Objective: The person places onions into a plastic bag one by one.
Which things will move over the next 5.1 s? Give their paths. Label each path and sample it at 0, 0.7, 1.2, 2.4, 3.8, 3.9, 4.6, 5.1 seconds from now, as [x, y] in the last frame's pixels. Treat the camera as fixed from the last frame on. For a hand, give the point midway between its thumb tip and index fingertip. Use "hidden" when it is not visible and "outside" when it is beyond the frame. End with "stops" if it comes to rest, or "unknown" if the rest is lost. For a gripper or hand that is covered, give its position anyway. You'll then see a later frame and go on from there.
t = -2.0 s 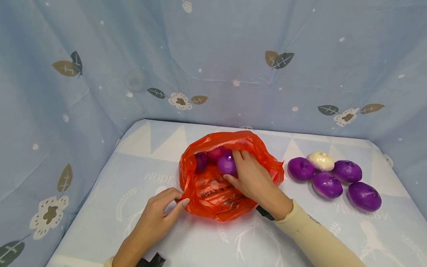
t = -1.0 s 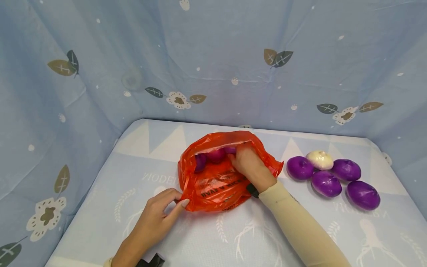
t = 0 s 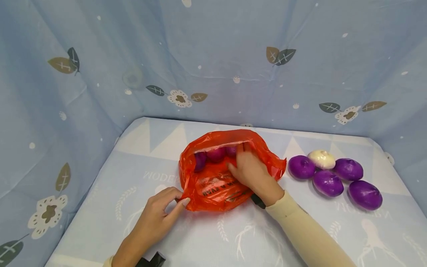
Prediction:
right hand: [230, 156] [232, 190] [251, 202] [329, 182] [328, 182] [328, 183] [328, 183] [322, 185]

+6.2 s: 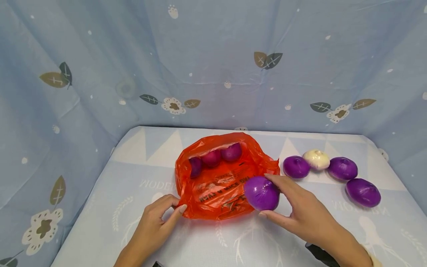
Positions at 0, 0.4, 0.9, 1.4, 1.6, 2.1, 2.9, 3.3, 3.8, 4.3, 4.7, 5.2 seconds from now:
purple onion: [262, 194] [241, 192] [219, 188] [203, 182] [201, 183] [198, 186] stops
right hand: [262, 195] [242, 194] [218, 189] [200, 184] [196, 184] [194, 187] [195, 191] [197, 189] [200, 188] [212, 197] [246, 188] [283, 164]

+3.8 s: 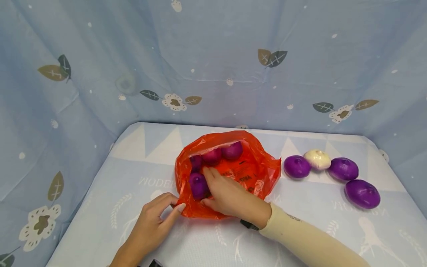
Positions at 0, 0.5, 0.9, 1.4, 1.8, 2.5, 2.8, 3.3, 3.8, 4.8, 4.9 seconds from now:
right hand: [200, 186] [212, 196] [248, 188] [284, 163] [287, 161] [285, 164] [286, 166] [286, 166] [286, 168] [292, 163] [293, 162]

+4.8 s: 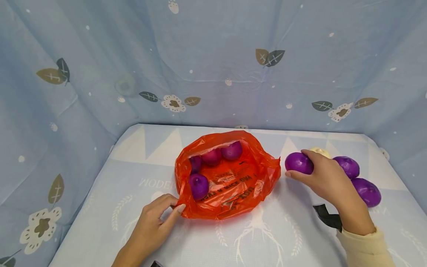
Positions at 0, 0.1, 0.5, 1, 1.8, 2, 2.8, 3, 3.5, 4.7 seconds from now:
purple onion: [299, 164] [300, 164] [296, 171] [263, 186] [228, 177] [223, 177] [216, 177] stops
right hand: [292, 162] [293, 162] [288, 169] [256, 185] [223, 179] [219, 179] [215, 179] [215, 179] [217, 180] [221, 180]

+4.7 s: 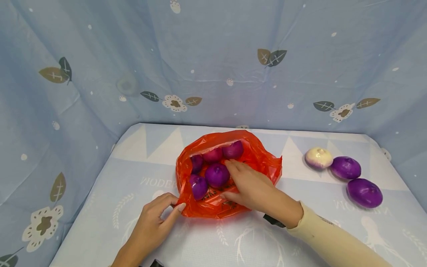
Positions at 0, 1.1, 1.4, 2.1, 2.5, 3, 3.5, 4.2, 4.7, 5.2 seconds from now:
large purple onion: [364, 194] [364, 194] [364, 194] [364, 194] [364, 194] [364, 194] [364, 194] [364, 191] [363, 189] [359, 187]
right hand: [222, 179] [279, 189] [303, 183] [347, 179] [360, 180] [365, 182] [364, 185] [363, 187] [363, 187] [358, 184]

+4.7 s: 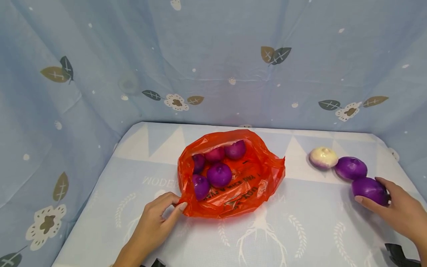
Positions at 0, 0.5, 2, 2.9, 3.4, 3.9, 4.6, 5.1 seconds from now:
large purple onion: [370, 192] [365, 190] [297, 191] [243, 193] [239, 181] [243, 172] [242, 167] [240, 166]
right hand: [370, 188] [365, 186] [294, 190] [237, 193] [235, 181] [239, 172] [240, 168] [237, 167]

